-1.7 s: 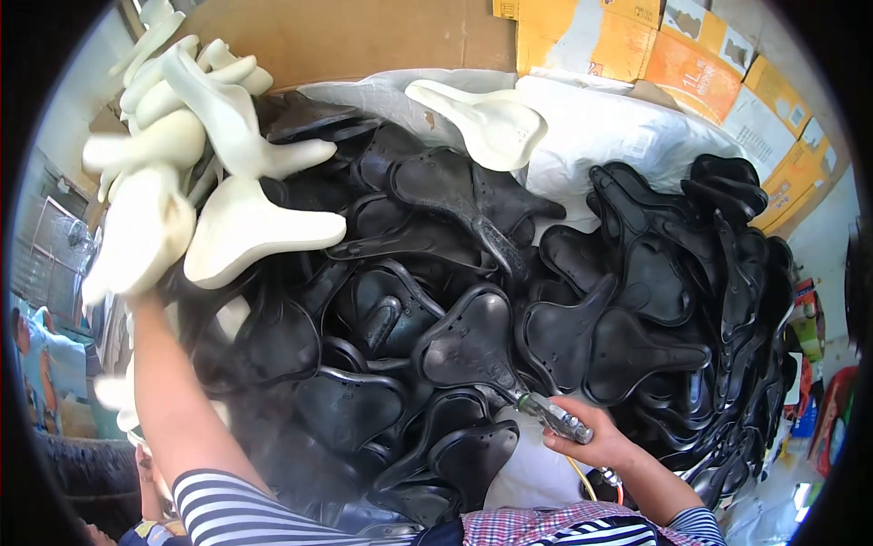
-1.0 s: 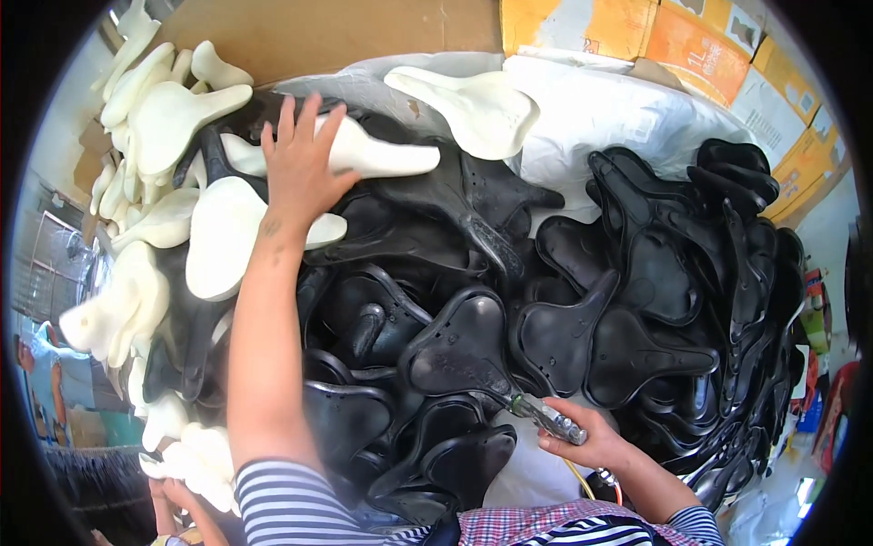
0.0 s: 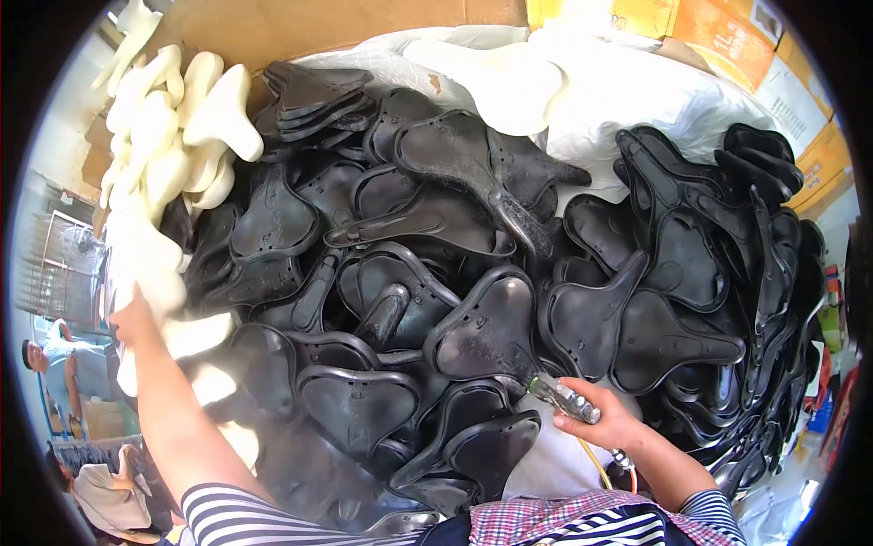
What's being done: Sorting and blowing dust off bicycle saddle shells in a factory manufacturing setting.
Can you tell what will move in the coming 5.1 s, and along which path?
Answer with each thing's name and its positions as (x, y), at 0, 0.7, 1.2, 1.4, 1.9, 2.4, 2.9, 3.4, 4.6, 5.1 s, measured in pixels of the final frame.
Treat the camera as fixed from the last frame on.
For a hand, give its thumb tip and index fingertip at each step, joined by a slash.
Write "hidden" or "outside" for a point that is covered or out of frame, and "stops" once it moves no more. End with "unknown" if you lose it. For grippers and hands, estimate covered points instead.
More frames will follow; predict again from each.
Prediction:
metal spray gun with green collar: (565, 399) (609, 385) (587, 410) (632, 446) (685, 534) (699, 540) (720, 511) (730, 529) (719, 519) (700, 508)
white foam saddle pad: (145, 262) (178, 238) hidden hidden hidden hidden hidden hidden hidden hidden
white foam saddle pad: (502, 82) (524, 86) (136, 243) (185, 276) hidden hidden hidden hidden hidden hidden
black plastic saddle shell: (588, 321) (588, 321) (588, 321) (588, 321) (582, 321) (528, 311) hidden hidden hidden hidden
black plastic saddle shell: (660, 343) (660, 343) (660, 343) (660, 343) (660, 343) (660, 343) (651, 349) (548, 341) hidden hidden
black plastic saddle shell: hidden hidden hidden hidden hidden (632, 342) (632, 342) (632, 342) (547, 355) (388, 112)
left hand: (140, 277)/(117, 314) (481, 90)/(472, 91) (127, 218)/(132, 213) (333, 206)/(340, 186) (536, 314)/(526, 300) (460, 320)/(453, 303) (623, 316)/(639, 305) (509, 336)/(505, 311) (487, 360)/(475, 343) (548, 281)/(537, 255)
right hand: (554, 426)/(558, 385) (599, 412)/(603, 370) (581, 447)/(584, 397) (614, 475)/(628, 424) outside/(689, 516) outside/(706, 520) (698, 538)/(723, 494) outside/(734, 512) outside/(716, 502) (678, 536)/(703, 489)

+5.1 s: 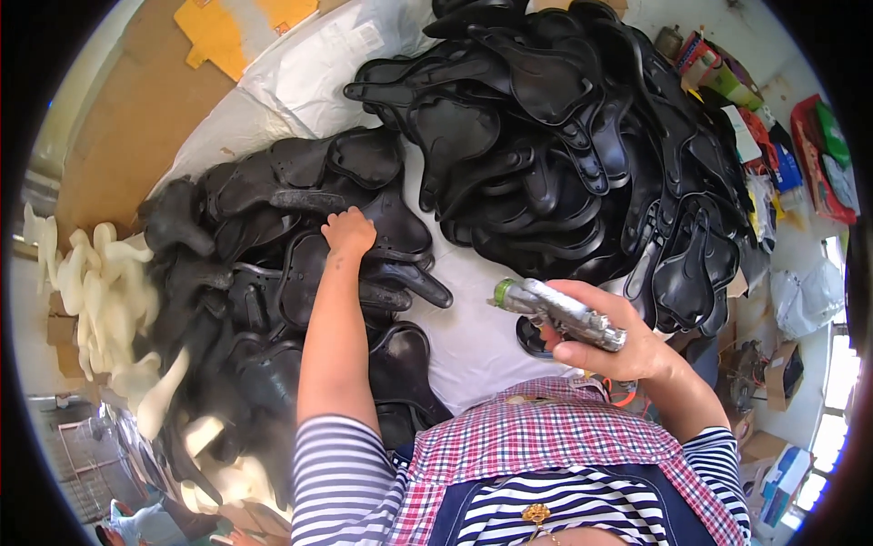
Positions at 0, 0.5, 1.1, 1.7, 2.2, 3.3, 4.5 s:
metal spray gun with green collar: (562, 311) (588, 307) (568, 268) (561, 264) (589, 312) (587, 261) (581, 268)
black plastic saddle shell: (366, 156) (373, 259) hidden hidden hidden hidden hidden
black plastic saddle shell: hidden hidden (362, 162) (311, 155) (318, 219) hidden hidden
black plastic saddle shell: (452, 135) (452, 135) (452, 135) (452, 135) (452, 135) (316, 187) hidden
black plastic saddle shell: hidden hidden hidden hidden hidden (403, 167) (305, 185)
left hand: (367, 223)/(348, 211) (350, 266)/(348, 260) (369, 179)/(353, 166) (298, 191)/(294, 188) (282, 249)/(290, 237) (287, 219)/(283, 216) (266, 195)/(262, 168)
right hand: (559, 356)/(546, 289) (584, 351)/(569, 290) (565, 311)/(552, 252) (562, 307)/(546, 246) (593, 357)/(573, 286) (586, 311)/(568, 241) (577, 318)/(562, 244)

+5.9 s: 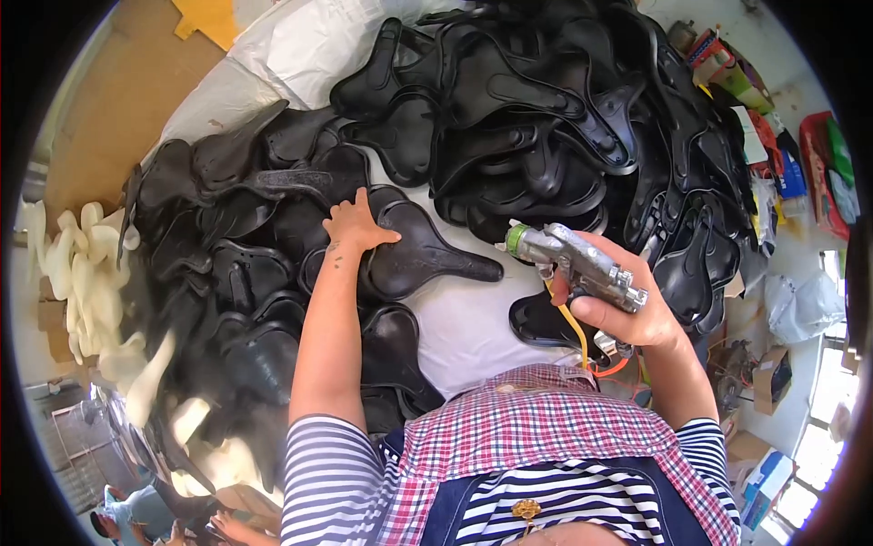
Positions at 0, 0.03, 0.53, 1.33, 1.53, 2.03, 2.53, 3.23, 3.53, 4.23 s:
metal spray gun with green collar: (578, 263) (577, 264) (576, 252) (574, 245) (578, 266) (598, 293) (589, 271) (549, 234) (561, 209) (615, 273)
black plastic saddle shell: (416, 254) (416, 254) (112, 222) (107, 263) (107, 263) (107, 263) (107, 263) (107, 263) hidden hidden
black plastic saddle shell: (401, 136) (401, 136) (401, 136) (365, 158) (365, 190) (358, 199) (291, 185) (70, 137) hidden hidden
black plastic saddle shell: (368, 82) (368, 82) (368, 82) (368, 82) (368, 82) (368, 82) (368, 82) (368, 82) (370, 76) (314, 183)
left hand: (392, 238)/(356, 189) (391, 239)/(357, 189) (114, 226)/(71, 258) (350, 182)/(330, 177) (350, 227)/(329, 220) (331, 221)/(318, 219) (276, 222)/(267, 215) (279, 84)/(273, 90) (392, 99)/(364, 95) (268, 210)/(275, 196)
right hand: (575, 308)/(561, 236) (574, 308)/(561, 237) (572, 296)/(561, 230) (571, 289)/(559, 227) (575, 313)/(558, 246) (589, 342)/(574, 271) (589, 311)/(572, 250) (544, 270)/(530, 222) (558, 247)/(544, 197) (612, 332)/(599, 244)

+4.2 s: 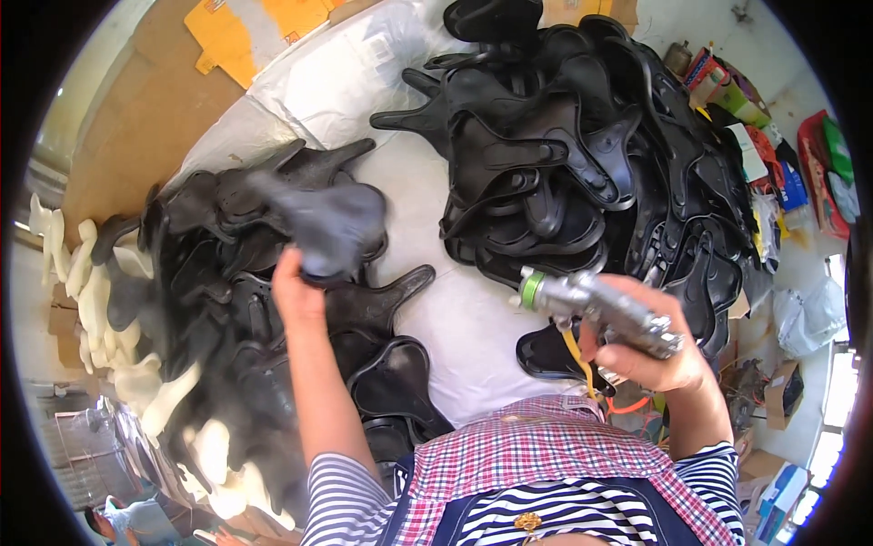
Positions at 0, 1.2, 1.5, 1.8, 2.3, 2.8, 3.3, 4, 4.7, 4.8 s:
metal spray gun with green collar: (603, 308) (597, 320) (583, 276) (584, 293) (569, 246) (625, 259) (598, 265) (574, 282) (595, 286) (602, 298)
black plastic saddle shell: (488, 157) (383, 203) (374, 223) (373, 223) (268, 248) hidden hidden hidden hidden hidden
black plastic saddle shell: hidden hidden hidden hidden (362, 242) (386, 221) hidden hidden hidden hidden
black plastic saddle shell: hidden hidden hidden hidden hidden hidden (470, 177) (431, 189) (338, 215) (338, 222)
left hand: (287, 248)/(294, 235) (364, 229)/(354, 216) (356, 251)/(347, 240) (365, 244)/(345, 248) (262, 276)/(248, 268) (360, 246)/(347, 241) (301, 163)/(301, 161) (435, 224)/(435, 196) (305, 224)/(304, 223) (303, 232)/(301, 231)
right hand: (601, 362)/(588, 282) (589, 360)/(579, 301) (573, 327)/(562, 260) (581, 335)/(567, 277) (563, 296)/(545, 231) (615, 310)/(602, 240) (594, 303)/(586, 248) (572, 324)/(560, 263) (589, 347)/(577, 267) (597, 359)/(582, 281)

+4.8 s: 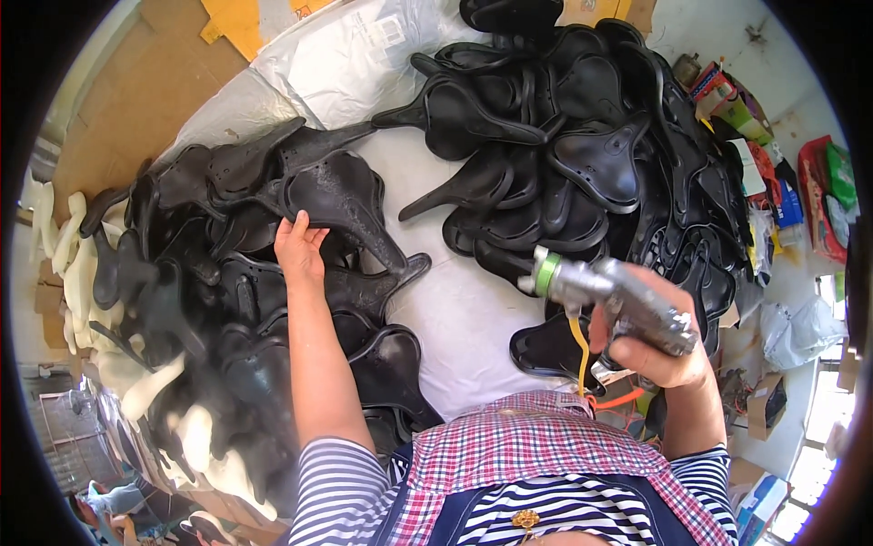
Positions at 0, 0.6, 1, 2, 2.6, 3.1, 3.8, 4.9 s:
metal spray gun with green collar: (617, 298) (611, 285) (603, 290) (624, 249) (591, 260) (615, 248) (623, 236) (634, 231)
black plastic saddle shell: (467, 119) (467, 119) (467, 119) (467, 119) (389, 162) (217, 147) (245, 139) hidden
black plastic saddle shell: hidden hidden hidden hidden (448, 100) (448, 100) (431, 130) hidden
stack of black saddle shells: hidden hidden hidden hidden (507, 90) (507, 90) (507, 90) (490, 103)
left hand: (300, 208)/(298, 208) (489, 182)/(468, 176) (445, 180)/(444, 184) (370, 96)/(367, 87) (356, 187)/(354, 189) (267, 197)/(278, 183) (393, 178)/(396, 184) (455, 102)/(447, 118)
right hand: (608, 358)/(597, 278) (601, 327)/(598, 265) (594, 334)/(588, 269) (618, 286)/(611, 233) (589, 299)/(577, 241) (611, 296)/(600, 234) (616, 273)/(609, 219) (630, 262)/(620, 217)

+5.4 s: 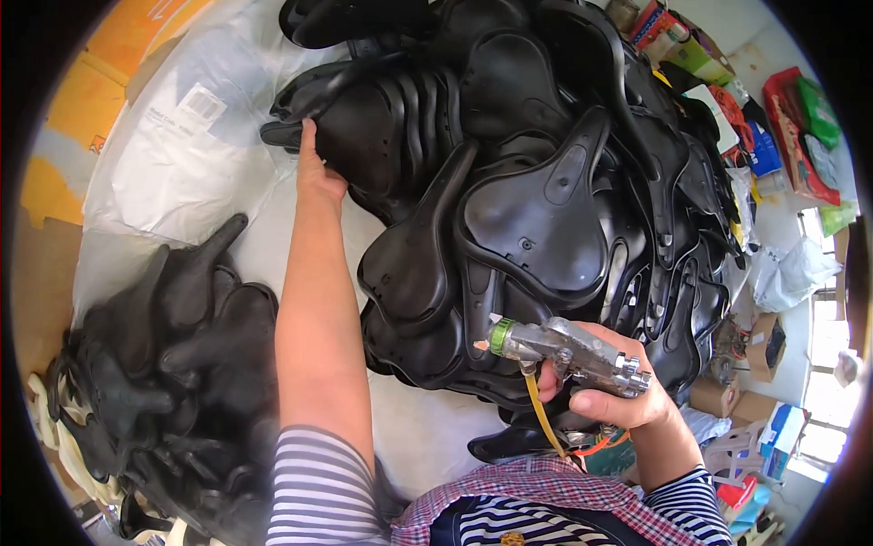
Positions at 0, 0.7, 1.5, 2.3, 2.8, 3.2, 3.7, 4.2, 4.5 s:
metal spray gun with green collar: (570, 354) (527, 388) (531, 410) outside (658, 532) outside outside (548, 508) (577, 493)
stack of black saddle shells: (366, 134) (283, 268) (283, 272) (283, 272) (283, 272) (266, 320) (193, 471) (201, 377) (237, 346)
black plastic saddle shell: hidden (353, 141) (276, 136) (313, 387) (215, 375) hidden hidden hidden hidden
black plastic saddle shell: hidden hidden hidden hidden hidden (270, 285) (275, 404) hidden hidden
left hand: (304, 124)/(326, 128) (264, 225)/(231, 191) (247, 178)/(250, 149) (278, 387)/(277, 368) (181, 376)/(169, 350) (238, 274)/(236, 255) (264, 418)/(250, 391) (222, 307)/(220, 276) (250, 288)/(243, 260)
right hand: (567, 412)/(549, 331) (531, 444)/(508, 361) (530, 472)/(509, 382) outside outside/(642, 502) outside/(624, 514) outside/(498, 526) outside/(534, 462) outside/(557, 441)

